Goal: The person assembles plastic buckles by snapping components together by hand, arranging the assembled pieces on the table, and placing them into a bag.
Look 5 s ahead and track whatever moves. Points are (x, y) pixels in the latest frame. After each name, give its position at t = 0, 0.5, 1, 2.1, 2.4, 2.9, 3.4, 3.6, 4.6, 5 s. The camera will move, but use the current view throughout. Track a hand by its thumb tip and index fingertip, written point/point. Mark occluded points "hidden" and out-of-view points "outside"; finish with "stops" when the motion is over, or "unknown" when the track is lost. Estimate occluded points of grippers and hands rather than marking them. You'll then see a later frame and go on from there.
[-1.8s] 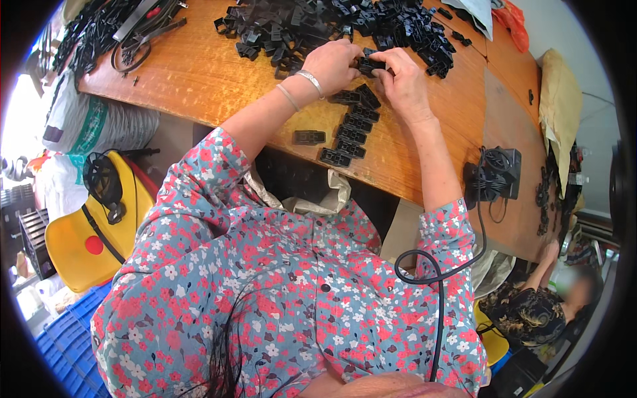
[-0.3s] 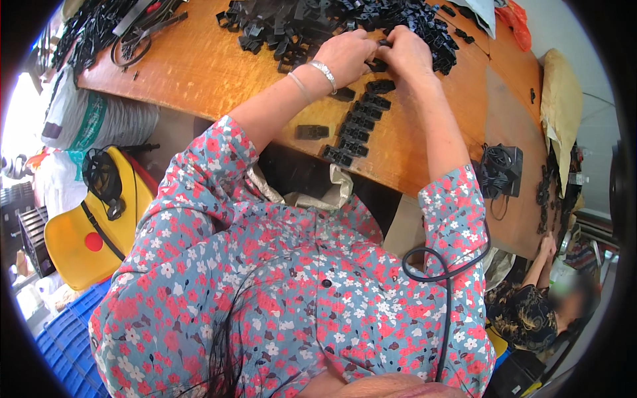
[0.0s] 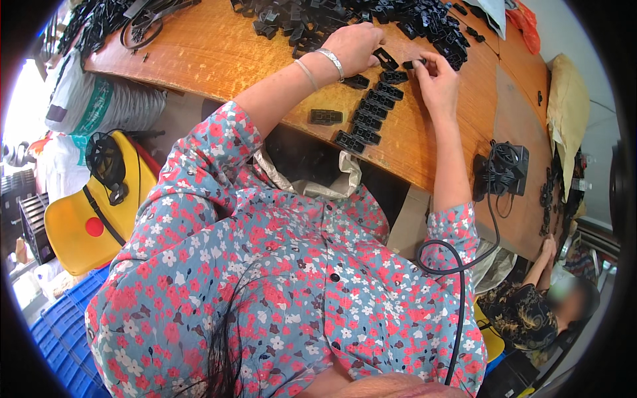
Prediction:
beige woven sack: (318, 183) (318, 183) (318, 183) (318, 183) (318, 183) (295, 167) (298, 163) (274, 164) (274, 162) (305, 192)
bunch of assembled black buckles: (368, 114) (368, 114) (368, 114) (316, 134) (292, 163) hidden hidden hidden hidden hidden
left hand: (375, 58)/(377, 44) (376, 60)/(376, 47) (382, 61)/(377, 49) (318, 113)/(321, 101) (285, 152)/(295, 142) (275, 183)/(271, 172) (269, 194)/(267, 191) (255, 198)/(252, 195) (261, 198)/(260, 196) (304, 156)/(308, 149)
right hand: (415, 62)/(418, 53) (393, 65)/(400, 55) (397, 68)/(402, 57) (328, 116)/(331, 100) (309, 158)/(306, 144) (311, 164)/(310, 147) (318, 171)/(314, 158) (292, 159)/(294, 144) (292, 123)/(292, 104) (313, 171)/(313, 150)

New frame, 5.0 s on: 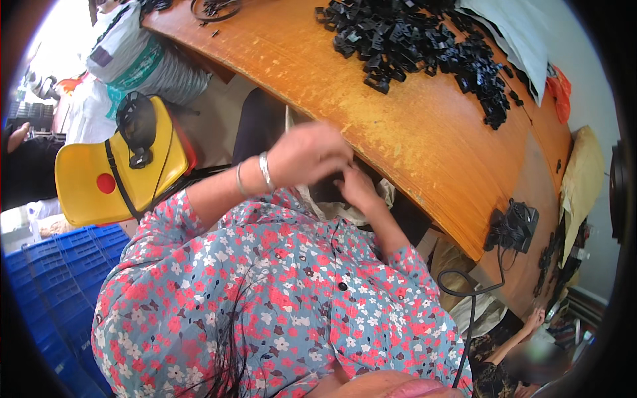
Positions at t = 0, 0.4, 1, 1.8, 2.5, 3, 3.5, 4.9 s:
black buckle frame: hidden hidden (393, 98) (397, 109) (411, 126) (396, 114) (400, 114) (395, 130)
black buckle insert: hidden hidden (487, 105) (440, 118) (452, 132) (437, 125) (413, 119) hidden
left hand: (341, 163)/(346, 157) (359, 72)/(371, 43) (378, 97)/(390, 78) (387, 112)/(396, 99) (389, 136)/(393, 131) (380, 123)/(393, 104) (393, 120)/(397, 107) (405, 103)/(402, 94)
right hand: (336, 185)/(339, 164) (368, 192)/(367, 175) (489, 112)/(492, 99) (445, 119)/(444, 114) (454, 137)/(458, 123) (437, 129)/(441, 115) (410, 126)/(414, 113) (470, 94)/(480, 89)

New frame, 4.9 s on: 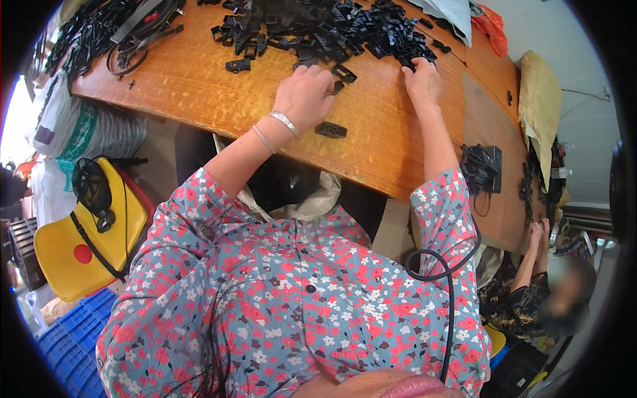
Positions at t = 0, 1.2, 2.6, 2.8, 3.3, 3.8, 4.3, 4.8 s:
black buckle frame: (335, 88) (327, 96) (332, 115) stops
black buckle insert: (411, 66) (357, 98) hidden hidden hidden hidden hidden hidden
black buckle frame: (344, 74) (344, 74) (344, 75) (345, 76) (341, 85) (334, 86) (327, 83) (330, 103)
black buckle insert: hidden (379, 64) (379, 64) (378, 65) (374, 85) (349, 81) hidden hidden
left hand: (331, 98)/(326, 89) (320, 102)/(319, 88) (334, 91)/(335, 81) (334, 80)/(338, 72) (336, 90)/(338, 77) (329, 91)/(325, 79) (330, 91)/(325, 83) (326, 92)/(322, 88)
right hand: (405, 68)/(415, 61) (356, 106)/(361, 95) (370, 88)/(371, 78) (379, 70)/(380, 60) (374, 88)/(378, 82) (353, 88)/(355, 78) (344, 90)/(339, 78) (345, 101)/(340, 90)

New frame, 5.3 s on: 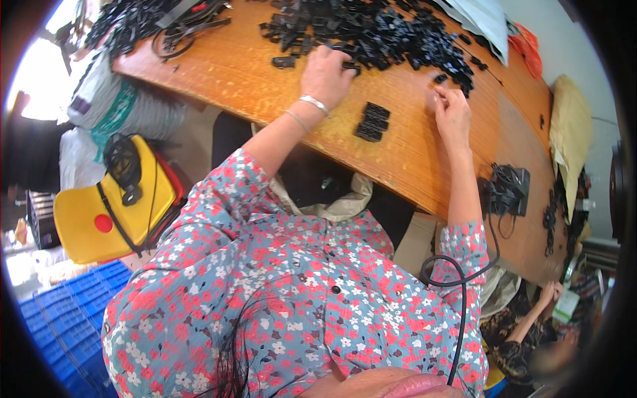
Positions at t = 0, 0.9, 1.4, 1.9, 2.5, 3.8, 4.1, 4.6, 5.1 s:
black buckle frame: (350, 67) (347, 80) (364, 93) (355, 89) (358, 94) (393, 98) stops
black buckle insert: (440, 79) (409, 93) (419, 106) (381, 90) (359, 98) hidden hidden hidden hidden
left hand: (352, 72)/(346, 60) (346, 87)/(343, 77) (367, 111)/(367, 106) (346, 95)/(344, 80) (352, 93)/(347, 84) (379, 89)/(376, 86) (382, 92)/(381, 88) stops
right hand: (436, 99)/(437, 91) (410, 97)/(411, 86) (426, 114)/(428, 97) (388, 95)/(390, 83) (365, 98)/(361, 86) (474, 325)/(483, 327) (500, 354)/(505, 369) (517, 356)/(522, 370) (518, 357)/(525, 369)

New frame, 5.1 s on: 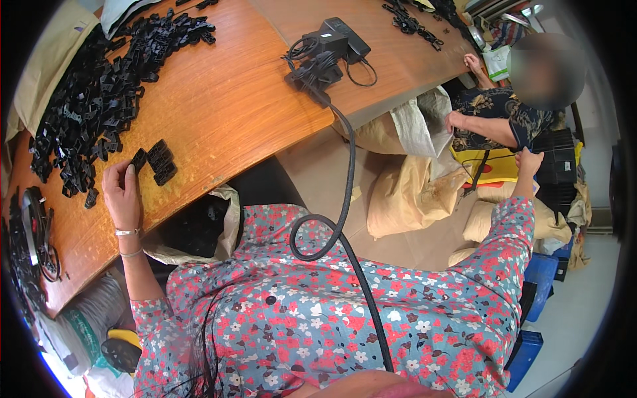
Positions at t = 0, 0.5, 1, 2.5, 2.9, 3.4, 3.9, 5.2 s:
black buckle frame: (138, 160) (139, 160) (134, 168) (104, 233) stops
black buckle frame: hidden hidden hidden (115, 174) (115, 176) (117, 173) (120, 172) (139, 167)
black buckle insert: hidden hidden hidden hidden (124, 104) (144, 132) (142, 143) (137, 169)
left hand: (129, 168)/(128, 165) (130, 168)/(129, 166) (137, 171)/(135, 169) (111, 186)/(105, 175) (112, 189)/(101, 179) (115, 186)/(105, 179) (120, 190)/(112, 188) (125, 180)/(122, 179)
right hand: (524, 150)/(543, 152) (527, 146)/(541, 148) (536, 155)/(538, 153) (135, 92)/(129, 89) (126, 109)/(122, 97) (138, 126)/(144, 129) (145, 149)/(146, 136) (140, 164)/(139, 156)

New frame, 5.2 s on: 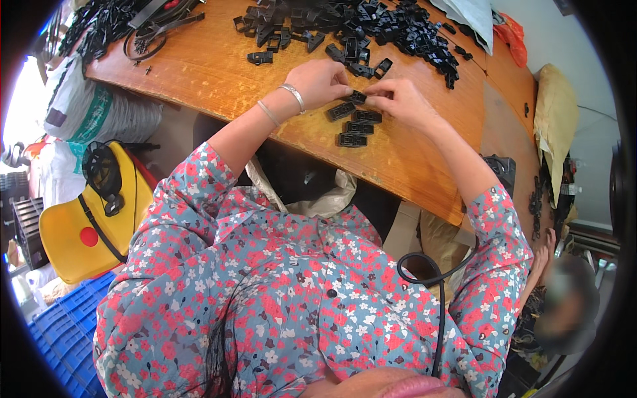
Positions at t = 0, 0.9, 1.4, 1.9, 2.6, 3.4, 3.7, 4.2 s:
black buckle frame: hidden (359, 66) (354, 77) (349, 76) (348, 77) (352, 81) (355, 90) (364, 97)
black buckle insert: hidden (444, 76) (378, 87) (375, 88) (361, 77) hidden hidden hidden
black buckle frame: (360, 70) (360, 70) (360, 70) (360, 70) (360, 70) (360, 70) (360, 70) (377, 67)
left hand: (346, 91)/(339, 85) (351, 73)/(359, 59) (348, 75)/(348, 69) (339, 80)/(341, 67) (342, 84)/(344, 70) (344, 78)/(343, 70) (350, 82)/(344, 79) (366, 70)/(363, 66)
right hand: (370, 100)/(369, 94) (442, 83)/(450, 74) (375, 96)/(377, 81) (385, 90)/(380, 74) (359, 82)/(359, 70) (355, 83)/(355, 73) (362, 93)/(360, 84) (427, 56)/(424, 42)

